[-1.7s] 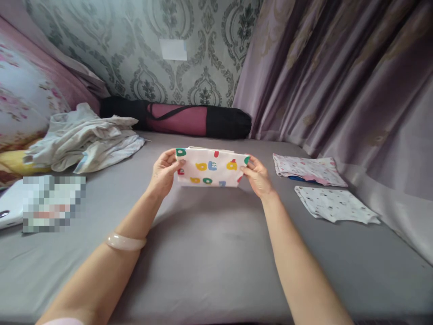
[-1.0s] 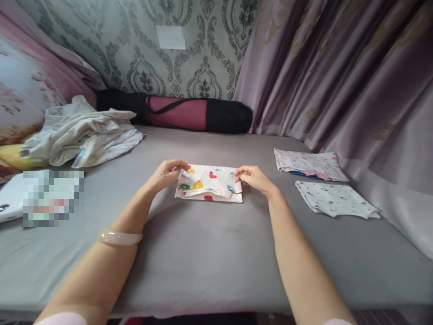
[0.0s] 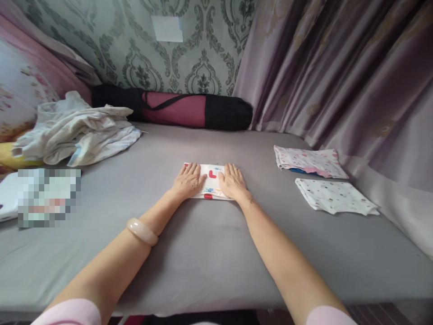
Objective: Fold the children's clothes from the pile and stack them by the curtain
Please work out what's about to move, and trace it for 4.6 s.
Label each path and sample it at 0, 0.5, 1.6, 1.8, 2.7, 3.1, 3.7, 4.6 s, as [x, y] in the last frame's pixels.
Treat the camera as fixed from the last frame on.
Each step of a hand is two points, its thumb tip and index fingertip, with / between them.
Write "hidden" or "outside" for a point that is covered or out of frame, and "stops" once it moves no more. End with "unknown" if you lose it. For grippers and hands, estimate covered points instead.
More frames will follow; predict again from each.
folded white garment with colourful letters: [210, 181] [210, 181] [210, 181] [210, 181] [205, 181] [209, 183] [208, 180] [343, 198]
left hand: [205, 175]/[201, 166] [191, 163]/[191, 160] [204, 175]/[202, 165] [201, 174]/[197, 165] [193, 175]/[181, 173] [190, 177]/[182, 181] unknown
right hand: [220, 172]/[225, 164] [209, 173]/[212, 159] [213, 176]/[215, 164] [215, 177]/[220, 166] [232, 180]/[234, 173] [233, 181]/[236, 189] [233, 184]/[235, 180] [368, 204]/[364, 193]

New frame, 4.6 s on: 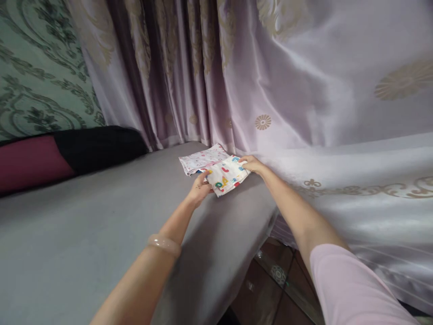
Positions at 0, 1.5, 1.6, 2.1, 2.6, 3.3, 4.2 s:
folded white garment with colourful letters: [227, 175] [191, 181] stops
left hand: [214, 187]/[211, 172] [86, 257]/[102, 243] [28, 276]/[48, 260] unknown
right hand: [241, 170]/[237, 163] [163, 220]/[156, 218] [163, 220]/[158, 217] [166, 220]/[161, 214] [168, 219]/[163, 213] [167, 220]/[163, 214] [138, 219]/[137, 222]

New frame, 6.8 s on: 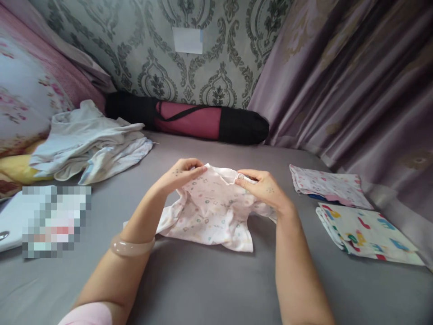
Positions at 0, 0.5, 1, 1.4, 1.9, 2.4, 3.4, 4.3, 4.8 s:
pale pink long-sleeved child's shirt: [213, 207] [213, 208] [213, 208] [212, 209] [215, 208] [212, 213] [236, 206] [254, 212] [254, 165]
left hand: [209, 169]/[204, 175] [209, 170]/[205, 175] [207, 173]/[204, 177] [208, 175]/[206, 179] [211, 172]/[207, 177] [209, 187]/[205, 187] [194, 134]/[199, 138] unknown
right hand: [236, 180]/[234, 175] [242, 182]/[228, 175] [241, 189]/[240, 189] [240, 184]/[243, 184] [240, 178]/[245, 184] [240, 180]/[240, 178] [290, 146]/[285, 138] [333, 107]/[306, 108] [313, 117]/[296, 120]

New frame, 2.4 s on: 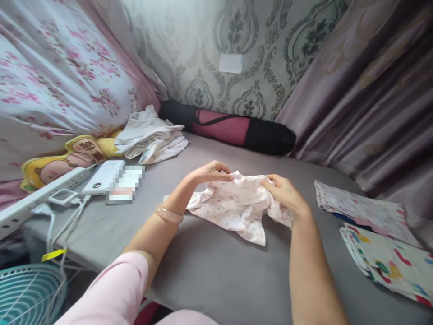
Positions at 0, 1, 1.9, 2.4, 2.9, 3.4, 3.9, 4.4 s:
pale pink long-sleeved child's shirt: [233, 203] [260, 189] [276, 184] [279, 158] [288, 167] [290, 239] [230, 240] [232, 219]
left hand: [236, 178]/[231, 180] [236, 133]/[237, 137] unknown
right hand: [262, 181]/[262, 180] [311, 150]/[308, 146] [344, 122]/[327, 122] [331, 129]/[320, 131] [372, 126]/[349, 126] outside/[416, 170] [263, 193]/[259, 195] [257, 180]/[255, 182]

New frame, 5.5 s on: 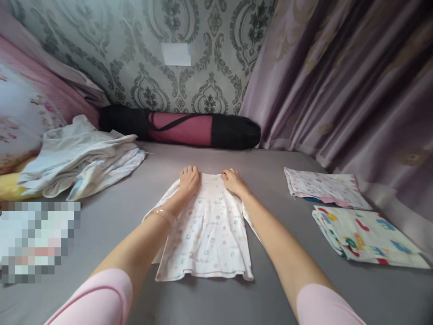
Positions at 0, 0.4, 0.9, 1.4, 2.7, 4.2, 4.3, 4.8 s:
left hand: [199, 173]/[195, 172] [221, 179]/[224, 181] [234, 190]/[238, 183] [243, 198]/[238, 182] [242, 197]/[240, 183] [134, 220]/[141, 213] [122, 208]/[134, 195] [107, 225]/[127, 202]
right hand: [223, 174]/[222, 172] [268, 209]/[272, 215] [282, 216]/[286, 218] [302, 211]/[298, 208] [280, 216]/[292, 209] [182, 181]/[183, 176] [181, 182]/[183, 176] [176, 187]/[183, 177]

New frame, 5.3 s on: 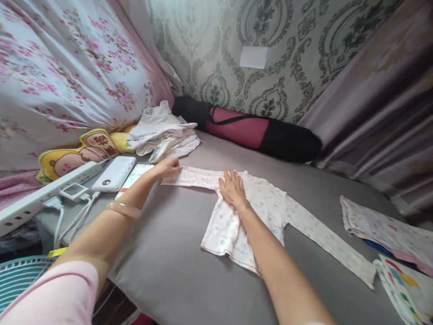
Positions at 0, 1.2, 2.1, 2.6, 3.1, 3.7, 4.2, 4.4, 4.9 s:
left hand: [181, 168]/[178, 170] [212, 178]/[205, 169] [190, 182]/[184, 181] [214, 238]/[201, 240] [209, 226]/[203, 215] [214, 210]/[206, 214] [219, 202]/[213, 204] [221, 200]/[219, 196] [249, 211]/[249, 197]
right hand: [220, 179]/[225, 170] [225, 181]/[228, 171] [254, 191]/[250, 185] [283, 270]/[288, 277] [297, 271]/[294, 261] [296, 247]/[296, 261] [288, 237]/[287, 242] [291, 234]/[287, 233] [254, 207]/[256, 195]

